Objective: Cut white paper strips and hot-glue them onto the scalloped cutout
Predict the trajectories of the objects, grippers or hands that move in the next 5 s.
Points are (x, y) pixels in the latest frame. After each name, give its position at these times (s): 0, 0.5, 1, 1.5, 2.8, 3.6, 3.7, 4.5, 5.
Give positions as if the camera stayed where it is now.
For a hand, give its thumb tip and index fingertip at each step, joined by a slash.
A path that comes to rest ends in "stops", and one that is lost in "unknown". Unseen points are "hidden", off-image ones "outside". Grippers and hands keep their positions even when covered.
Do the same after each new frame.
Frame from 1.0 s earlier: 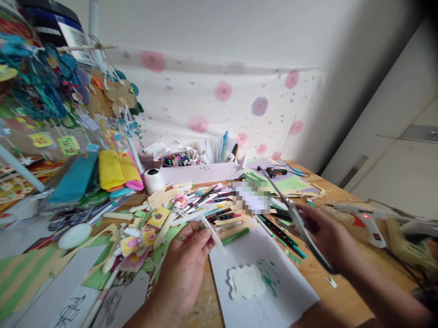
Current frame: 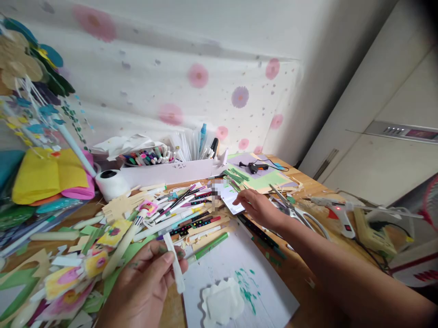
right hand: (244, 201)/(237, 204) (247, 196)/(241, 198) (237, 204)/(232, 208) (245, 196)/(240, 200) (241, 199)/(236, 204) (244, 201)/(236, 202) (248, 196)/(242, 198) (251, 196)/(246, 201) (248, 199)/(241, 200)

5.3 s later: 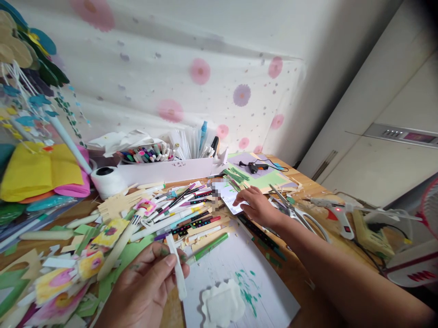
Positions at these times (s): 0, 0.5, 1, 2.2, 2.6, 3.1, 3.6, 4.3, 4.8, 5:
white paper strip: (177, 266) (177, 267) (181, 263) (213, 301) (218, 288) (234, 295) (238, 296) (212, 288) (218, 291) (219, 285)
left hand: (180, 254)/(174, 262) (182, 253)/(175, 259) (184, 251)/(182, 251) (220, 298)/(208, 316) (200, 267)/(191, 290) (232, 313)/(231, 295) (223, 309)/(218, 303) (204, 291)/(199, 300) (205, 281)/(202, 302) (201, 273)/(200, 283)
right hand: (245, 205)/(236, 206) (244, 203)/(234, 198) (249, 198)/(242, 194) (216, 273)/(219, 275) (246, 295)/(248, 289) (250, 287)/(252, 274) (255, 258)/(255, 248) (232, 315)/(228, 291) (235, 326)/(226, 318) (243, 317)/(228, 305)

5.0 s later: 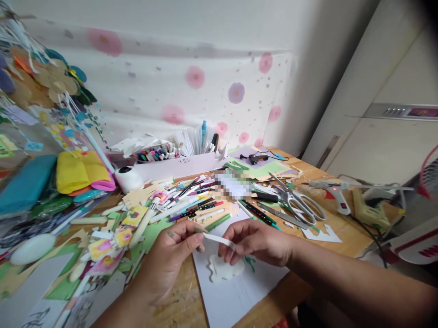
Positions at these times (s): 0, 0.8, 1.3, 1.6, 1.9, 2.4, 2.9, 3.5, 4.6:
white paper strip: (218, 240) (226, 251) (216, 249) (216, 247) (217, 252) (214, 246) (219, 259) (217, 245) (213, 237)
left hand: (205, 233)/(204, 240) (219, 252)/(215, 256) (219, 258)/(226, 244) (215, 249)/(217, 254) (222, 260)/(211, 262) (222, 248)/(212, 257) (227, 251)/(222, 256) (228, 246)/(221, 258) (217, 244)/(209, 264)
right hand: (235, 255)/(226, 252) (231, 231)/(222, 217) (228, 249)/(216, 239) (224, 245)/(219, 234) (228, 244)/(227, 234) (225, 230)/(224, 215) (217, 233)/(221, 215) (213, 231)/(217, 214) (207, 245)/(216, 242)

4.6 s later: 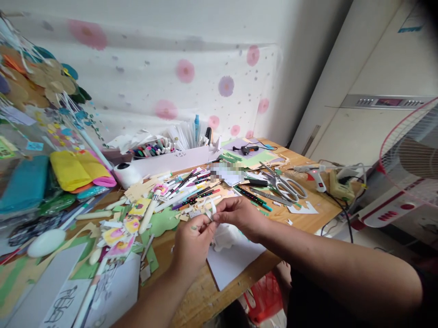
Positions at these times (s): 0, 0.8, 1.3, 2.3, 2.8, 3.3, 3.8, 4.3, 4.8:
large silver scissors: (281, 183) (281, 183) (281, 183) (279, 180) (267, 186) (216, 208) (205, 205) (234, 193) (276, 179)
white paper strip: (214, 215) (218, 219) (214, 221) (193, 207) (169, 201) (160, 192) (154, 194) (153, 193) (169, 196)
left hand: (218, 221)/(212, 236) (222, 222)/(219, 231) (222, 227)/(219, 234) (202, 207)/(198, 217) (173, 198)/(172, 200) (161, 191)/(158, 195) (158, 193)/(153, 200) (158, 193)/(153, 199) (171, 194)/(169, 198)
right hand: (210, 219)/(216, 218) (226, 224)/(218, 218) (221, 236)/(208, 223) (281, 180)/(283, 176) (264, 190)/(254, 186) (210, 217)/(215, 224) (203, 217)/(208, 224) (230, 203)/(234, 210) (271, 179)/(273, 178)

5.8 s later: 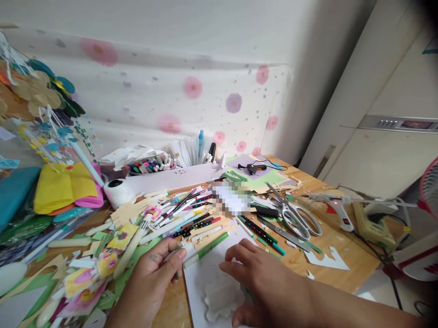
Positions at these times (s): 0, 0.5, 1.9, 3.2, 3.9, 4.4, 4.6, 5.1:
white paper strip: (177, 252) (187, 256) (204, 293) (193, 276) (202, 274) (201, 276) (200, 276) (202, 270)
white scalloped paper cutout: (224, 298) (225, 304) (229, 297) (237, 278) (222, 298) (223, 303) (223, 304) (227, 293)
left hand: (185, 246)/(178, 269) (194, 251)/(185, 275) (214, 293)/(207, 310) (198, 276)/(197, 281) (205, 270)/(198, 292) (205, 274)/(197, 295) (206, 271)/(195, 293) (205, 263)/(201, 258)
right hand: outside/(218, 279) (232, 326)/(221, 298) (225, 297)/(218, 269) (257, 315)/(249, 316) (216, 302)/(216, 269) (220, 308)/(215, 276) (219, 313)/(215, 276) (218, 294)/(217, 265)

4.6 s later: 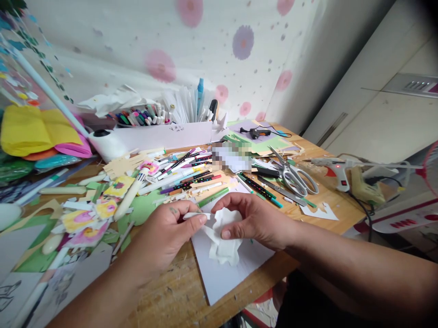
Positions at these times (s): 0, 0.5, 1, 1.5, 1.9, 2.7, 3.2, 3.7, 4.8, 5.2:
white paper strip: (201, 217) (203, 212) (215, 209) (213, 217) (212, 220) (217, 216) (215, 215) (198, 200) (201, 205) (199, 207)
white scalloped paper cutout: (224, 237) (227, 229) (229, 217) (225, 224) (221, 229) (226, 243) (221, 231) (215, 208) (215, 219) (213, 218)
white hot glue gun: (335, 169) (335, 169) (335, 169) (335, 169) (335, 169) (335, 169) (335, 169) (346, 164) (274, 216) (280, 221)
left hand: (207, 213)/(195, 230) (205, 206)/(200, 203) (231, 214)/(226, 227) (218, 223)/(219, 224) (215, 227)/(220, 227) (217, 224)/(213, 236) (220, 220)/(209, 232) (206, 207)/(195, 202) (199, 210)/(200, 213) (195, 217)/(199, 211)
right hand: (220, 243)/(216, 216) (219, 230)/(218, 208) (218, 209)/(227, 197) (221, 219)/(222, 200) (220, 223)/(218, 205) (223, 228)/(218, 209) (224, 230)/(219, 208) (345, 168)/(351, 164) (261, 239)/(258, 229) (263, 234)/(267, 236)

